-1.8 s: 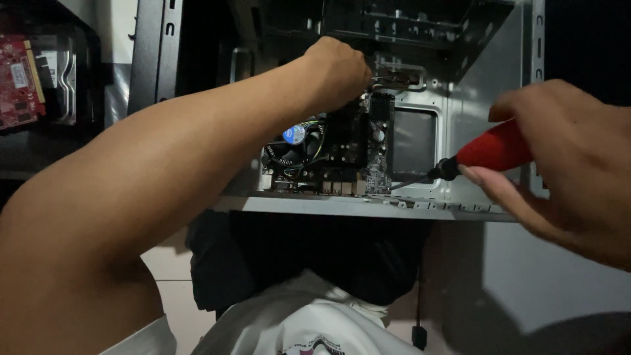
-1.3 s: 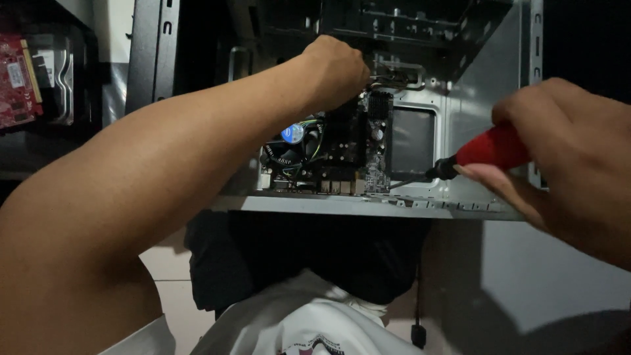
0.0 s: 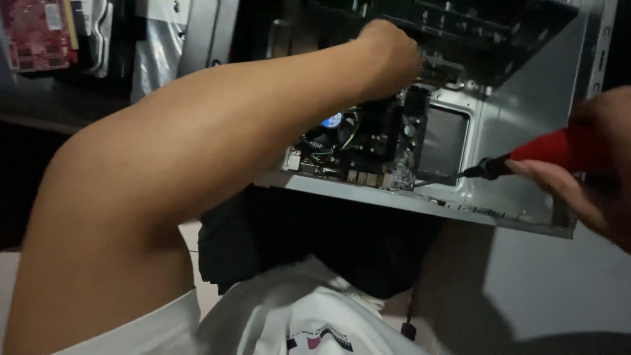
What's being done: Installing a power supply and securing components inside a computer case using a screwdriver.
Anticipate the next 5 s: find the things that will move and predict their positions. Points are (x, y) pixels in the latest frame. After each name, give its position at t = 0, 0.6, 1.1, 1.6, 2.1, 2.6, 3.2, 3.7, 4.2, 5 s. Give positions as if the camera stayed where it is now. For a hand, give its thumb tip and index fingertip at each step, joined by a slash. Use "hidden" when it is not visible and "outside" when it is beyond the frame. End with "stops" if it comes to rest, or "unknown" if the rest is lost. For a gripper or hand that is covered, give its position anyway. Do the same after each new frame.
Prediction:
red and black screwdriver: (527, 158) (525, 162) (523, 158) (537, 151) (526, 164) (527, 148) (529, 144) (529, 149) (540, 141) (540, 141)
left hand: (394, 68)/(387, 68) (394, 74)/(389, 73) (391, 74)/(387, 70) (463, 165)/(468, 146) (498, 180)/(508, 163) (532, 175)/(524, 159) (532, 169)/(532, 132) (537, 180)/(531, 146) (536, 167)/(557, 137) (534, 172)/(528, 141)
right hand: (575, 150)/(516, 153) (522, 180)/(549, 135) (515, 178)/(560, 139) (560, 138)/(586, 77) outside/(563, 9) (478, 99)/(492, 40) (504, 70)/(505, 24) (624, 89)/(500, 47) outside/(485, 73) (629, 200)/(487, 75)

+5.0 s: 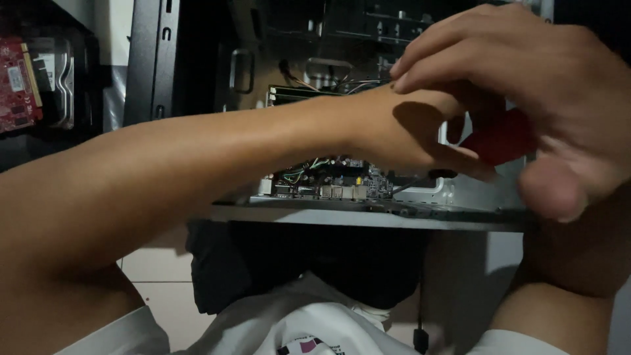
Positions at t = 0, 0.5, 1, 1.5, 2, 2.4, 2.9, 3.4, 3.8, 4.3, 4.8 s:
left hand: (487, 174)/(480, 140) (478, 175)/(476, 137) (485, 175)/(474, 130) (470, 171)/(465, 146) (480, 166)/(472, 128) (475, 165)/(475, 132) (473, 155)/(471, 137) (482, 155)/(472, 131) (479, 155)/(470, 134) (478, 175)/(466, 142) (476, 168)/(476, 135)
right hand: (554, 224)/(414, 87) (485, 209)/(413, 100) (483, 209)/(416, 93) (488, 230)/(415, 97) (488, 239)/(413, 94) (476, 225)/(413, 89) (466, 214)/(412, 82) (469, 219)/(416, 83) (464, 215)/(416, 83) outside/(445, 79) (463, 234)/(407, 93)

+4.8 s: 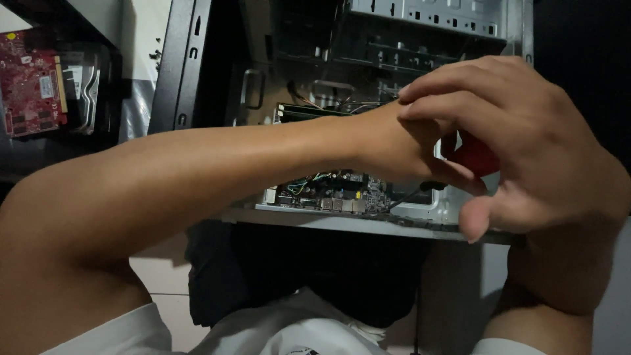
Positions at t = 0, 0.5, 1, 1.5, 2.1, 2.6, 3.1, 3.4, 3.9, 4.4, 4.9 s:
red and black screwdriver: (470, 159) (468, 159) (466, 159) (465, 159) (464, 158) (465, 159) (461, 147) (464, 154) (476, 162) (476, 166) (479, 167)
left hand: (472, 184)/(471, 156) (470, 186)/(464, 142) (468, 192)/(473, 157) (458, 178)/(468, 154) (465, 182)/(466, 153) (466, 186)/(481, 146) (462, 180)/(466, 154) (464, 196)/(485, 155) (462, 199)/(460, 164) stops
right hand: (460, 239)/(411, 116) (464, 241)/(414, 119) (477, 253)/(442, 108) (455, 227)/(418, 106) (450, 234)/(415, 110) (456, 245)/(419, 115) (475, 164)/(489, 114) (508, 154)/(500, 138) (505, 161)/(519, 141) (508, 168)/(520, 143) (504, 171)/(525, 153)

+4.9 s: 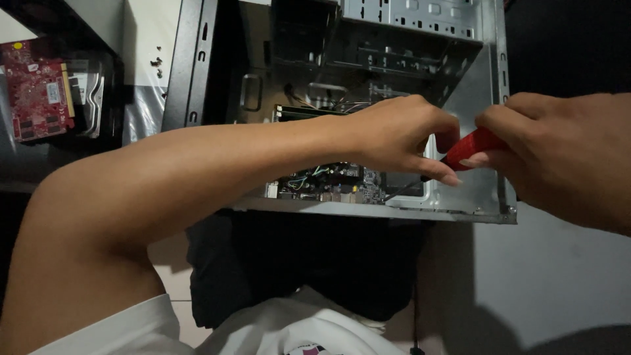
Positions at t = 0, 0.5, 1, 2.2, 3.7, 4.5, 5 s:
red and black screwdriver: (459, 154) (459, 153) (463, 151) (458, 151) (451, 155) (439, 154) (446, 156)
left hand: (449, 187)/(444, 156) (453, 185)/(447, 158) (465, 186)/(450, 150) (455, 175)/(451, 145) (458, 195)/(455, 151) (468, 187)/(447, 152) (447, 180)/(447, 170)
right hand: (484, 156)/(501, 138) (476, 154)/(501, 144) (473, 155)/(506, 156) (488, 164)/(478, 125) (462, 159)/(489, 142) (436, 165)/(405, 90) (442, 209)/(394, 116)

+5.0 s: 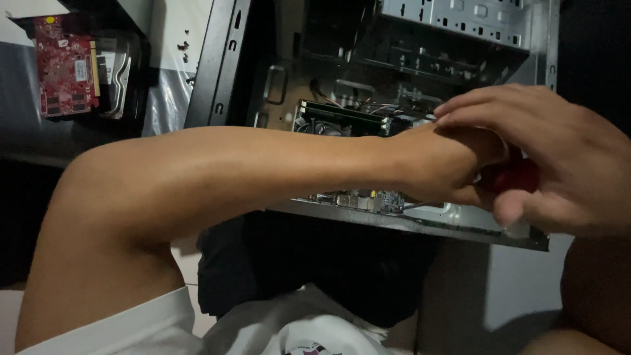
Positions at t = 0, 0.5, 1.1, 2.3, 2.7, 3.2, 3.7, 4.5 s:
red and black screwdriver: (499, 179) (507, 171) (498, 180) (488, 196) (489, 196) (498, 206) (501, 218) (495, 210)
left hand: (493, 203)/(494, 193) (500, 186)/(495, 175) (497, 200)/(491, 189) (406, 191)/(394, 165) (406, 192)/(391, 164) (403, 185)/(391, 161) stops
right hand: (492, 238)/(449, 129) (460, 213)/(456, 103) (473, 221)/(449, 113) (573, 194)/(496, 181) (582, 202)/(504, 185) (591, 240)/(543, 190) (585, 242)/(519, 240) (592, 222)/(541, 219)

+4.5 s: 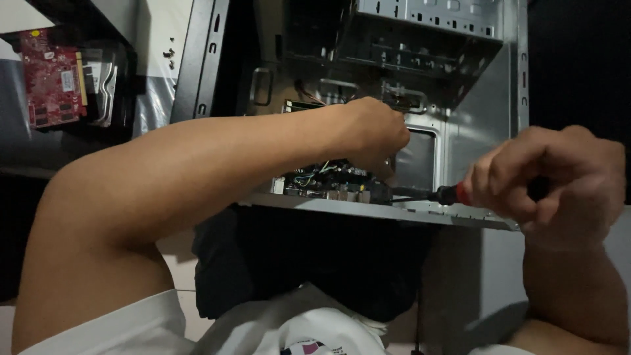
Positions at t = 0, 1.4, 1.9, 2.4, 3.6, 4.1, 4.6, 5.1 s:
red and black screwdriver: (466, 193) (468, 209) (466, 214) (466, 218) (448, 208) (463, 213) (448, 213) (457, 200)
left hand: (385, 183)/(373, 155) (349, 186)/(360, 161) (345, 164)/(360, 148) (360, 150)/(356, 144) (358, 179)/(356, 152) (353, 172)/(356, 142) (357, 160)/(360, 139) (358, 160)/(362, 138)
right hand: (551, 195)/(510, 198) (531, 214)/(520, 218) (574, 212)/(519, 236) (613, 207)/(526, 204) (518, 215)/(487, 204) (545, 224)/(506, 220) (504, 214)/(466, 193) (561, 154)/(509, 176)

